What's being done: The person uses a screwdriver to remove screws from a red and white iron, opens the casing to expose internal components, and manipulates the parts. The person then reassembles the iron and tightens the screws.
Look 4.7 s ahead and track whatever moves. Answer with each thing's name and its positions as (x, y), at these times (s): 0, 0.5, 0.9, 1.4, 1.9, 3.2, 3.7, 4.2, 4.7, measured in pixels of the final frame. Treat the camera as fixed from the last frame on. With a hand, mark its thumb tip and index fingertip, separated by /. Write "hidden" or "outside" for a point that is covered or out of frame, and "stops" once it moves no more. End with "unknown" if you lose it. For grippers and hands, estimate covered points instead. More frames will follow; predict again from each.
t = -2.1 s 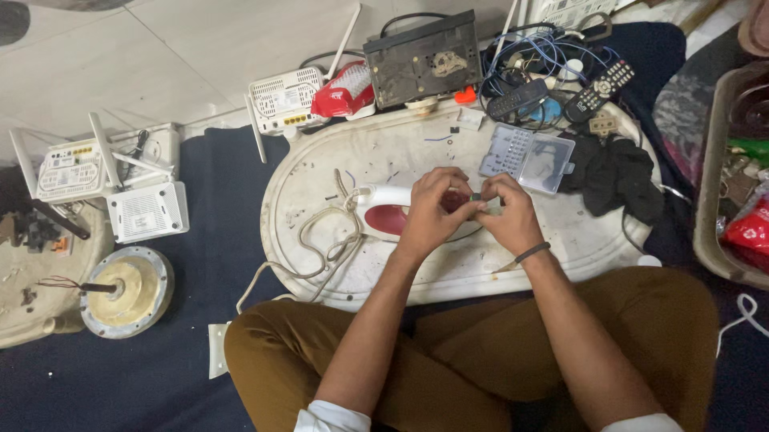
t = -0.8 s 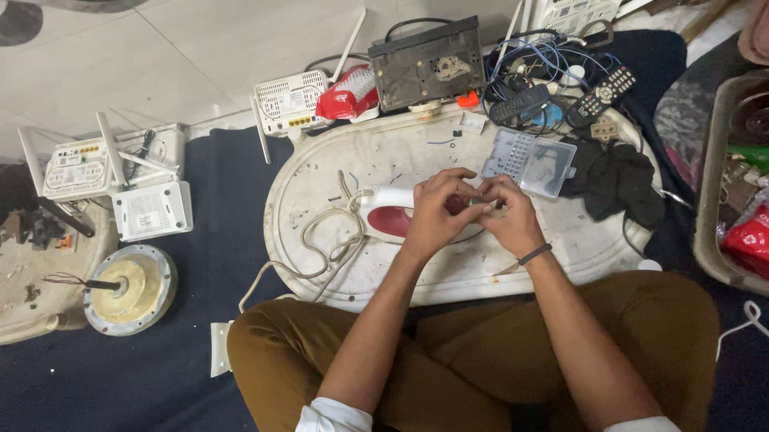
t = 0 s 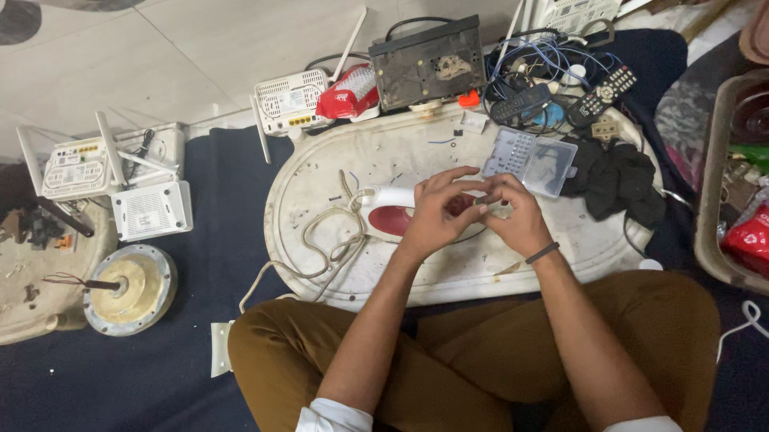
green-handled screwdriver: (484, 200) (485, 200) (483, 202) (483, 199) (484, 199) (486, 200) (483, 203) (485, 203) (502, 188)
left hand: (483, 214)/(483, 191) (487, 211)/(475, 198) (485, 208)/(480, 197) (484, 213)/(481, 188) (483, 207)/(469, 206) (484, 210)/(481, 196) (484, 215)/(486, 190) (456, 210)/(476, 181) (446, 226)/(455, 179)
right hand: (477, 213)/(486, 204) (473, 216)/(484, 206) (478, 215)/(473, 195) (479, 209)/(487, 202) (477, 214)/(475, 197) (479, 214)/(480, 197) (478, 213)/(489, 203) (477, 217)/(489, 203) (505, 190)/(509, 178)

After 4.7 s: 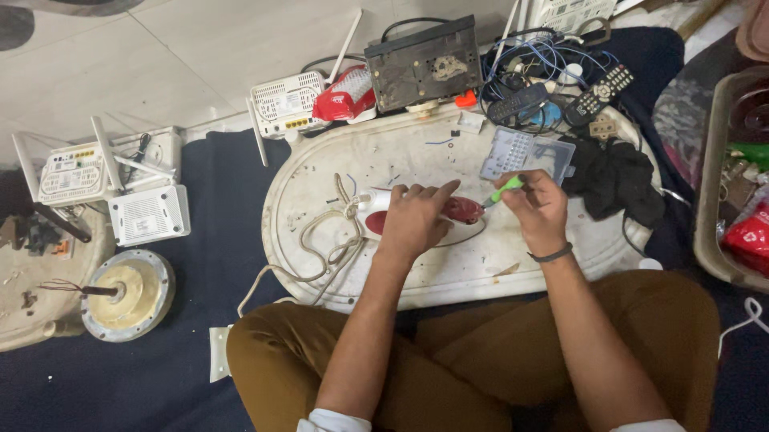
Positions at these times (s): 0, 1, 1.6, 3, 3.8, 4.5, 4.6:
green-handled screwdriver: (502, 191) (506, 207) (512, 199) (505, 204) (498, 209) stops
left hand: (447, 229)/(455, 182) (455, 229)/(460, 174) (461, 231)/(464, 185) (432, 219)/(433, 186) stops
right hand: (506, 193)/(510, 180) (498, 203)/(502, 230) (492, 202)/(493, 194) (486, 214)/(484, 207) (483, 220)/(485, 208) stops

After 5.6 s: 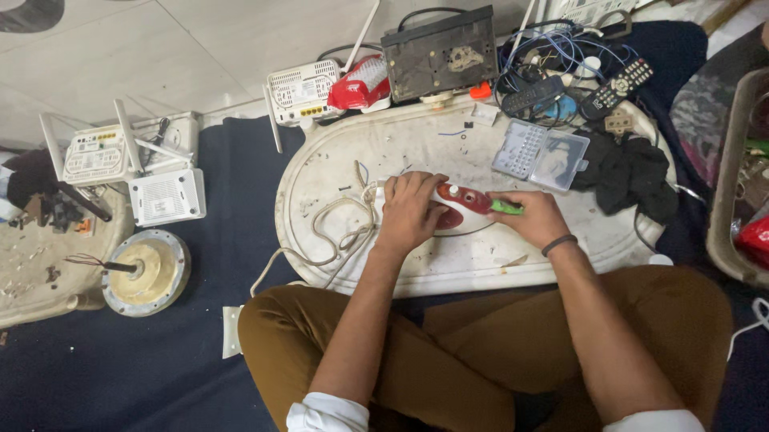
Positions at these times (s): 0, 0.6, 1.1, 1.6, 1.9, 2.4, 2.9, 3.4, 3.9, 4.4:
red and white corded iron: (437, 208) (438, 211) (440, 209) (438, 209) (429, 205) (426, 198) stops
left hand: (444, 211)/(444, 178) (442, 211)/(444, 178) (447, 212)/(446, 179) (435, 206)/(418, 215) (417, 203)/(387, 216) (409, 186)/(358, 173) (456, 205)/(431, 175) (479, 227)/(432, 186) stops
right hand: (489, 218)/(491, 196) (492, 216)/(501, 208) (492, 215)/(494, 189) (497, 208)/(498, 199) (490, 216)/(488, 205) (481, 224)/(484, 205) (483, 222)/(489, 207) (482, 221)/(487, 210) (481, 219)/(489, 200) (479, 218)/(484, 203)

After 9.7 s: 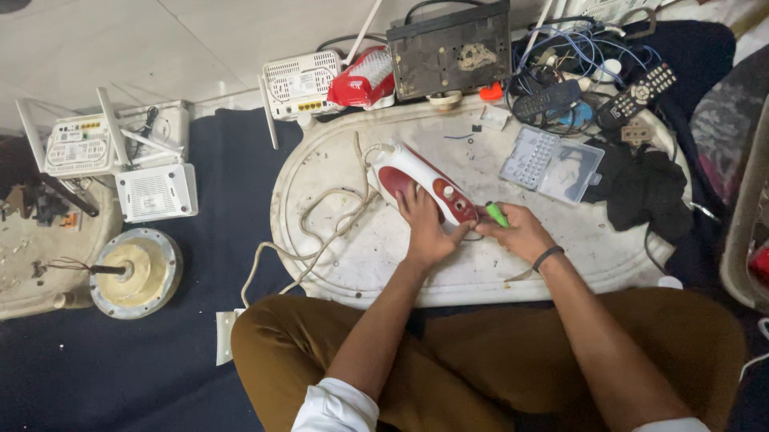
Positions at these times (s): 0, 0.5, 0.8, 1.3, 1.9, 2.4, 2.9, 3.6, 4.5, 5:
red and white corded iron: (423, 190) (421, 188) (420, 193) (422, 196) (421, 193) (418, 193) (420, 194) (462, 189) (459, 210) (456, 210)
green-handled screwdriver: (497, 215) (494, 216) (479, 227) (477, 229) (479, 226) (475, 228) (481, 224) (531, 198) (518, 201) (509, 203)
left hand: (474, 226)/(438, 185) (467, 229)/(444, 189) (448, 239)/(432, 183) (455, 232)/(442, 197) (454, 225)/(443, 198) (449, 225)/(440, 201) (457, 225)/(443, 199) (416, 200)/(422, 193) (426, 217)/(398, 204) (432, 223)/(415, 211)
right hand: (478, 229)/(474, 214) (471, 236)/(476, 209) (457, 257)/(468, 203) (457, 248)/(466, 206) (457, 245)/(463, 209) (452, 262)/(462, 207) (457, 250)/(467, 203) (507, 200)/(530, 167) (496, 207)/(514, 172) (482, 218)/(505, 170)

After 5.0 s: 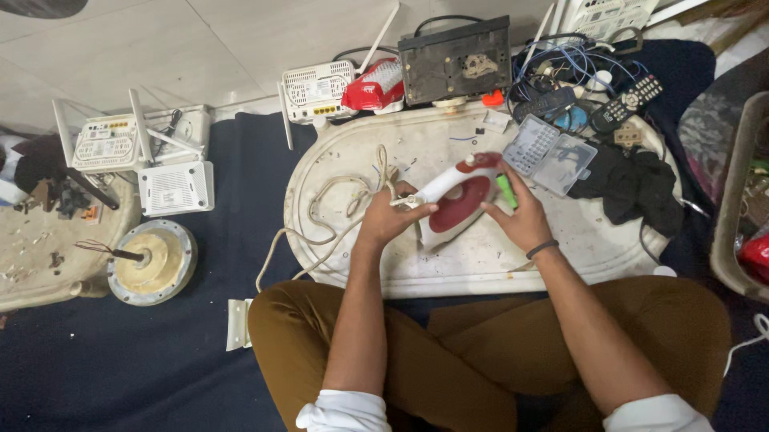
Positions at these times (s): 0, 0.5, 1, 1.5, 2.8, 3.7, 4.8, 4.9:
red and white corded iron: (458, 199) (456, 194) (458, 189) (462, 180) (455, 163) (448, 166) (448, 174) (451, 178)
green-handled screwdriver: (507, 192) (490, 205) (490, 198) (500, 195) (503, 188) (498, 193) (506, 191) (504, 197)
left hand: (436, 210)/(419, 200) (461, 223)/(439, 202) (470, 219)/(456, 201) (472, 213)/(461, 183) (430, 177)/(439, 171) (401, 171)/(426, 169) (421, 171)/(421, 161) (421, 167)/(426, 166)
right hand: (482, 207)/(503, 161) (471, 216)/(482, 176) (475, 209)/(486, 174) (486, 202)/(495, 175) (494, 197)/(490, 191) (480, 196)/(490, 170) (483, 207)/(509, 163) (481, 206)/(493, 164)

